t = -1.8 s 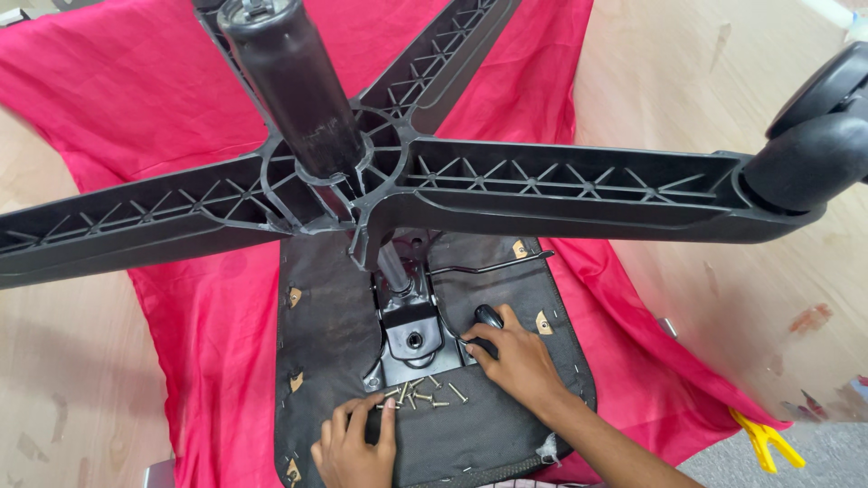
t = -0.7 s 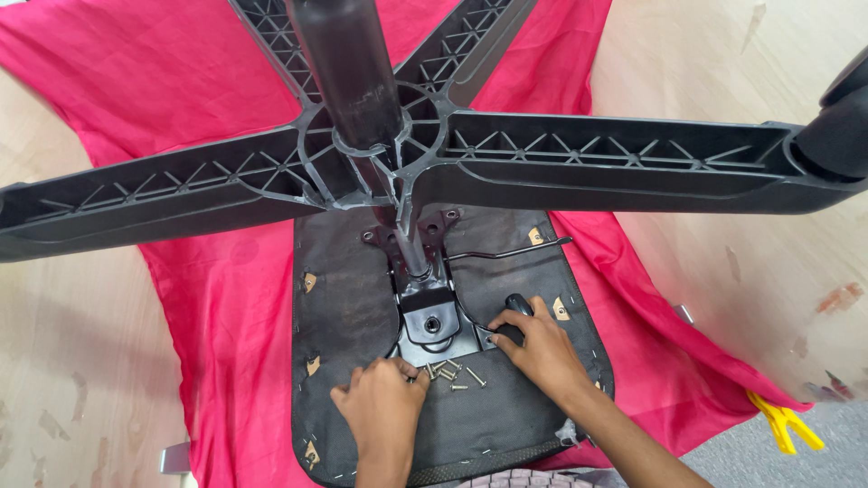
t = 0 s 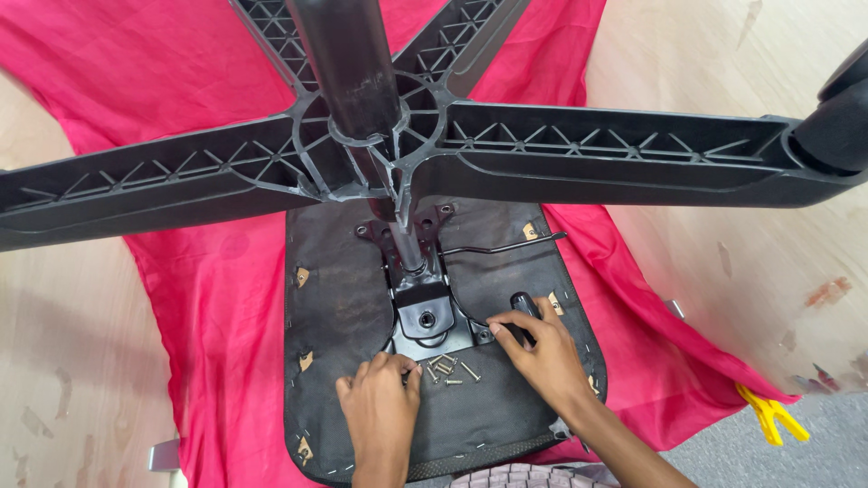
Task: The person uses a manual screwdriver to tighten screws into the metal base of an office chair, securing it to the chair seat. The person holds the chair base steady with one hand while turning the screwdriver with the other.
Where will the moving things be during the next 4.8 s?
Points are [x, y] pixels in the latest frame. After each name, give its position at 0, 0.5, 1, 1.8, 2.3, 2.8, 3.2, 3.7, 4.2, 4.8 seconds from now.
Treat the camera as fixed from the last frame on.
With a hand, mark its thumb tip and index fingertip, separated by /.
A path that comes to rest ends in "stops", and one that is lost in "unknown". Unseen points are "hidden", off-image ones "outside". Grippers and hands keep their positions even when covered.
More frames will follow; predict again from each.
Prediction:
black-handled screwdriver: [530, 316] [508, 320] [529, 308] [520, 362] [500, 346] [514, 349] [504, 348] [539, 333] [531, 322] [533, 323]
long silver screw: hidden [463, 333] [481, 324] [466, 336] [455, 352] [456, 356] [456, 354] [494, 334] [486, 339] [485, 345]
left hand: [417, 368]/[408, 366] [451, 323]/[456, 312] [437, 333]/[430, 322] [447, 359]/[439, 342] [449, 363]/[446, 356] [452, 365]/[445, 357] [451, 363]/[444, 356] [373, 363]/[368, 349] [419, 394]/[402, 378] [421, 385]/[411, 369]
right hand: [494, 329]/[494, 319] [474, 352]/[469, 324] [490, 332]/[499, 322] [476, 332]/[472, 336] [456, 359]/[459, 344] [469, 348]/[467, 336] [466, 357]/[466, 345] [499, 326]/[500, 317] [493, 343]/[492, 313] [494, 343]/[494, 325]

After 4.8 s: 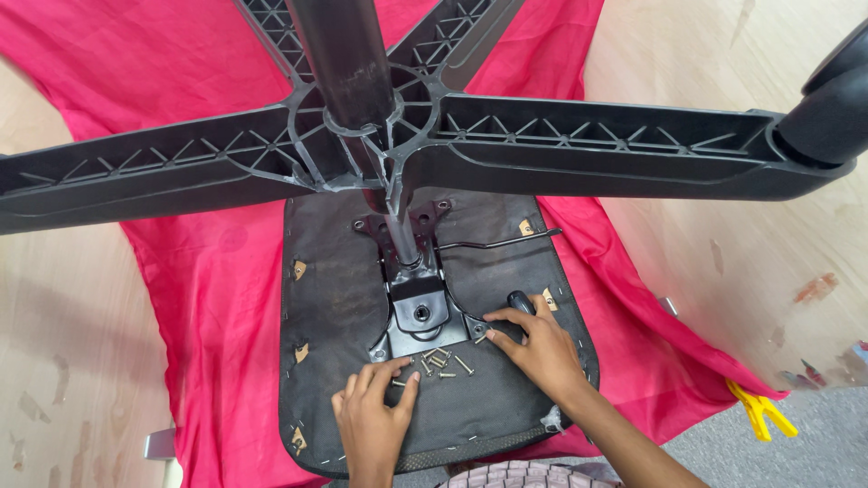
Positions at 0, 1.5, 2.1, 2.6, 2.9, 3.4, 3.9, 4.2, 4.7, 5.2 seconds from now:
black-handled screwdriver: [528, 317] [517, 337] [514, 307] [513, 303] [511, 305] [512, 305] [510, 303] [515, 302] [526, 300] [524, 300]
silver screw: [400, 382] [473, 339] [476, 329] [469, 320] [478, 325] stops
left hand: [416, 378]/[406, 361] [478, 349]/[469, 341] [467, 361]/[463, 339] [467, 359]/[462, 338] [466, 360]/[460, 338] [467, 360]/[461, 336] [481, 322]/[477, 306] [494, 324]/[476, 323] [490, 326]/[479, 322] [481, 327]/[480, 319]
right hand: [489, 337]/[489, 319] [475, 344]/[479, 340] [476, 332]/[488, 322] [472, 328]/[496, 321] [479, 334]/[485, 317] [477, 337]/[481, 317] [480, 335]/[488, 313] [485, 339]/[495, 319] [495, 324]/[490, 306] [498, 317]/[492, 307]

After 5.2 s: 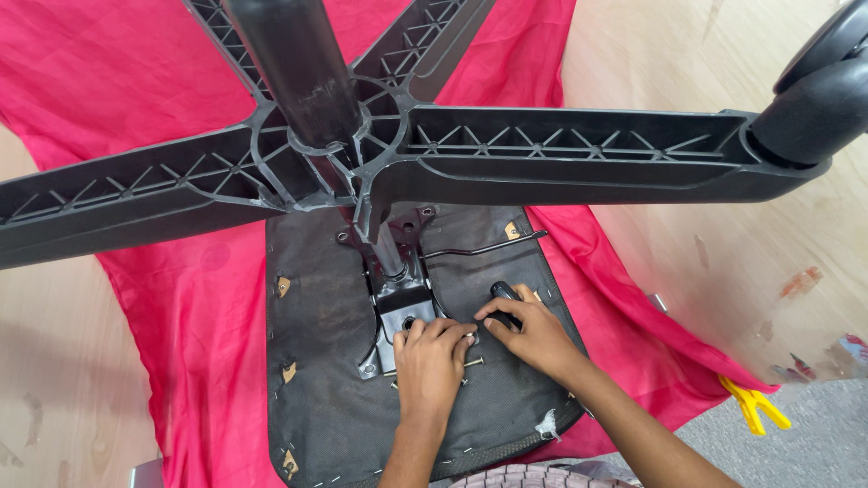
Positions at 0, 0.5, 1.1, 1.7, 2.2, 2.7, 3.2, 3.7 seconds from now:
black-handled screwdriver: [513, 306] [513, 306] [514, 307] [514, 307] [518, 303] [490, 294] [506, 297] [495, 299]
right hand: [487, 326]/[480, 315] [488, 326]/[482, 317] [488, 325]/[482, 316] [487, 322]/[479, 310] [502, 257]/[504, 232] [476, 289]/[491, 259] [493, 292]/[517, 259] [476, 299]/[503, 263]

